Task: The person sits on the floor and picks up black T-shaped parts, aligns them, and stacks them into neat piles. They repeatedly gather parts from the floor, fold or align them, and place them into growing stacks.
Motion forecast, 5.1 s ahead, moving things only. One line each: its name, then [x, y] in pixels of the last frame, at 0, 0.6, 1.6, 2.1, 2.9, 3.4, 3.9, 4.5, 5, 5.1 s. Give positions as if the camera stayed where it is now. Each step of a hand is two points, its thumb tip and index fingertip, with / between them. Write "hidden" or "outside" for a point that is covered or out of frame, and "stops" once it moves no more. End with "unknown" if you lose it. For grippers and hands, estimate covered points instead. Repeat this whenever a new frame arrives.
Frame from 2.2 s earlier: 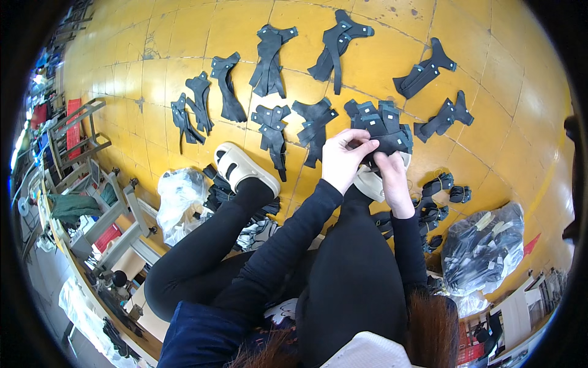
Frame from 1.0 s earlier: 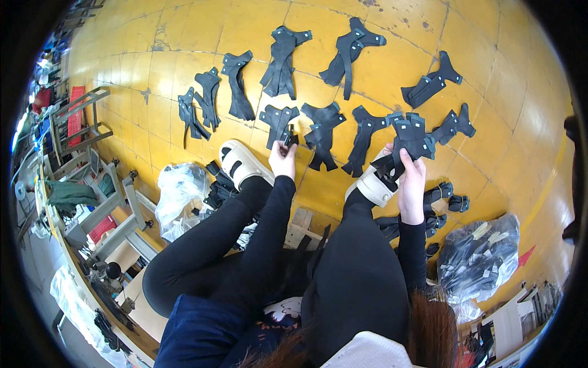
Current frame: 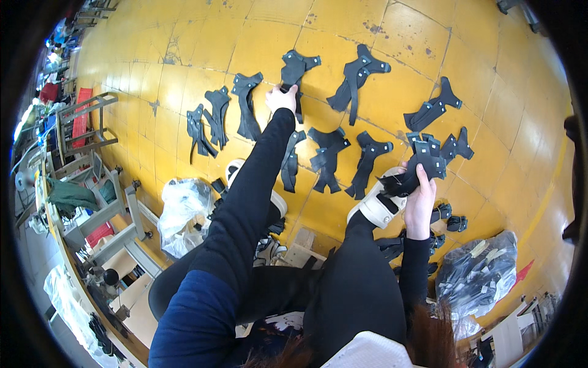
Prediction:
stack of black T-shaped parts: [421, 166] [403, 155] [410, 148] [405, 149] [336, 133] [359, 134] [358, 136] [356, 123] [378, 130] [381, 132]
black T-shaped part: [294, 72] [301, 66] [252, 84] [258, 86] [334, 145] [227, 100] [228, 100] [335, 127] [199, 114] [204, 115]
left hand: [296, 87]/[279, 85] [307, 84]/[300, 76] [260, 92]/[246, 91] [259, 97]/[250, 94] [325, 151]/[318, 143] [232, 115]/[220, 115] [236, 120]/[229, 121] [325, 136]/[328, 118] [211, 109]/[201, 104] [209, 121]/[193, 122]
right hand: [422, 165]/[415, 162] [401, 157]/[396, 153] [411, 148]/[407, 139] [404, 148]/[400, 140] [333, 155]/[329, 140] [354, 142]/[353, 134] [352, 144]/[350, 137] [370, 131]/[352, 126] [379, 134]/[375, 124] [382, 136]/[378, 126]

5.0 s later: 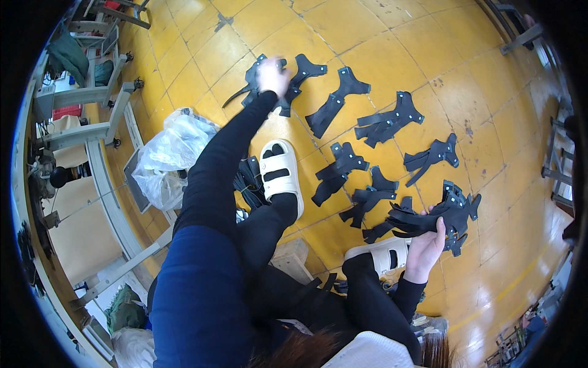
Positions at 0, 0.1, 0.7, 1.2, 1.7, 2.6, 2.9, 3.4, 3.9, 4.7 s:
stack of black T-shaped parts: [441, 215] [441, 217] [443, 221] [440, 220] [452, 239] [474, 305] [462, 328] [477, 278] [463, 262] [403, 207]
black T-shaped part: [272, 66] [267, 68] [269, 72] [259, 74] [384, 84] hidden hidden hidden hidden hidden
bundle of black curved strips: hidden hidden hidden hidden hidden outside outside [342, 344] [347, 354] [452, 319]
left hand: [288, 71]/[281, 59] [269, 77]/[250, 65] [267, 82]/[263, 82] [251, 85]/[243, 80] [371, 95]/[377, 89] [445, 260]/[469, 233] [427, 339]/[443, 314] [486, 279]/[486, 269] [468, 263]/[467, 260] [390, 249]/[391, 226]
right hand: [442, 220]/[439, 207] [442, 222]/[440, 210] [439, 225]/[438, 213] [432, 223]/[429, 212] [437, 242]/[437, 231] [429, 366]/[460, 339] [401, 330]/[429, 325] [332, 338]/[331, 343] [334, 350]/[336, 350] [411, 300]/[424, 298]

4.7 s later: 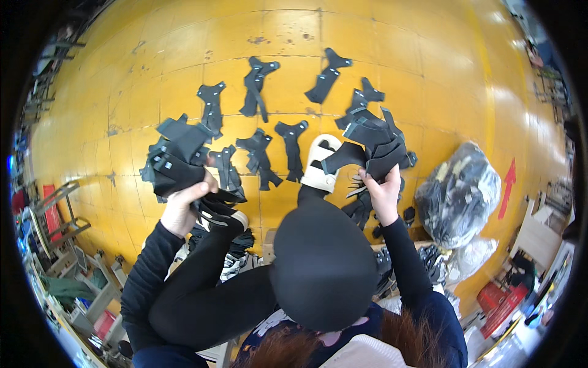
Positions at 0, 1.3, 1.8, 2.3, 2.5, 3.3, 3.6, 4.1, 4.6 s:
stack of black T-shaped parts: [178, 161] [183, 137] [177, 137] [137, 142] [133, 146] [165, 144] [156, 141] [165, 146] [178, 147]
bundle of black curved strips: [377, 143] [246, 129] [245, 139] [290, 127] [368, 94] [413, 125] stops
black curved strip part: hidden [246, 136] [223, 140] [180, 123] [166, 132] [201, 133] [223, 96] [256, 85] [227, 94]
left hand: [205, 183]/[209, 169] [209, 145]/[212, 138] [200, 145]/[202, 138] [152, 139]/[155, 135] [144, 144]/[150, 138] [175, 139]/[184, 136] [168, 140]/[174, 139] [177, 147]/[182, 144] [189, 151]/[197, 141]
right hand: [362, 175]/[374, 159] [257, 167]/[255, 162] [253, 166]/[252, 143] [300, 149]/[302, 133] [369, 114]/[373, 111] [238, 139]/[230, 124] [227, 112]/[229, 112] [259, 106]/[268, 95] [225, 96]/[224, 99]

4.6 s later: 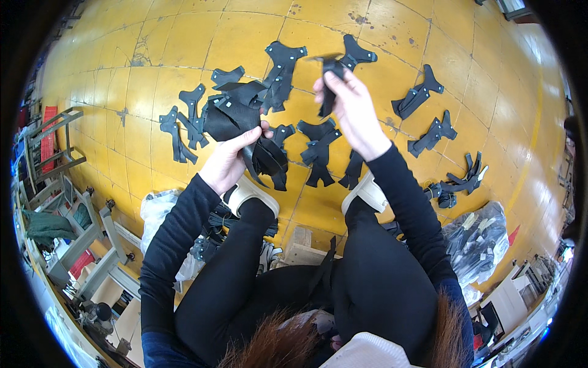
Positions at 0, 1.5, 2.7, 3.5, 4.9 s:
stack of black T-shaped parts: [237, 115] [225, 195] [228, 196] [207, 172] [533, 320]
left hand: [254, 128]/[262, 114] [233, 209]/[234, 216] [237, 209]/[245, 213] [238, 201]/[234, 180] [483, 337]/[524, 291]
right hand: [329, 77]/[323, 79] [405, 131]/[427, 115] [318, 142]/[274, 120] [228, 187]/[209, 144] unknown

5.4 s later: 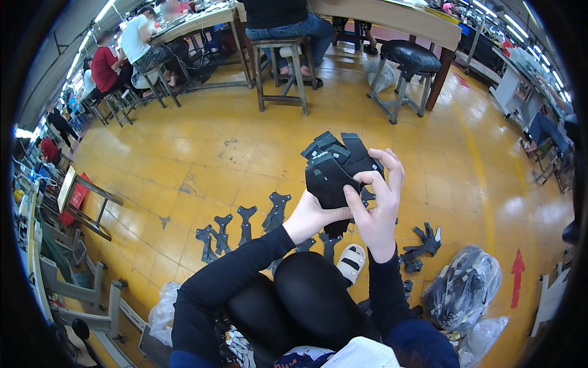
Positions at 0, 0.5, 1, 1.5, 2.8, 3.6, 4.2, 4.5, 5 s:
stack of black T-shaped parts: [336, 173] [340, 177] [347, 178] [321, 161] [315, 166] [286, 171] [270, 169] [295, 174] [308, 174]
left hand: [353, 212]/[351, 184] [353, 214]/[350, 192] [356, 219]/[352, 194] [330, 198]/[339, 178] [296, 162]/[338, 167] [288, 156]/[293, 162] [272, 150]/[276, 155] [299, 157]/[308, 169] [285, 163]/[320, 169]
right hand: [352, 189]/[358, 182] [374, 158]/[378, 152] [379, 132]/[378, 125] [376, 125]/[376, 113] [412, 230]/[407, 191] [325, 233]/[332, 230] [359, 292]/[363, 290] [407, 236]/[396, 245] [330, 229]/[323, 232]

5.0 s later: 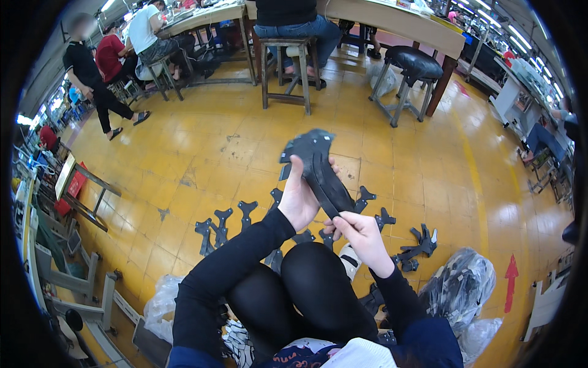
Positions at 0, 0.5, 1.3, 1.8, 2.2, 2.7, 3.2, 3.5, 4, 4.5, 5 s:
stack of black T-shaped parts: [317, 166] [353, 184] [358, 191] [352, 197] [346, 201] [337, 198] [317, 173] [347, 194] stops
left hand: [296, 154]/[329, 162] [346, 204]/[351, 182] [335, 186]/[354, 178] [338, 179]/[353, 162] [340, 187]/[343, 179] [282, 144]/[300, 146] [285, 143]/[307, 135] [308, 164]/[345, 159] [316, 158]/[333, 162] [319, 164]/[333, 173] [321, 165]/[336, 176]
right hand: [336, 219]/[329, 223] [353, 196]/[361, 164] [346, 208]/[377, 180] [353, 212]/[371, 186] [367, 199]/[362, 186] [410, 194]/[401, 176] [437, 206]/[423, 187] [368, 177]/[352, 174] [414, 186]/[403, 179] [371, 183]/[374, 173] [364, 187]/[367, 184]

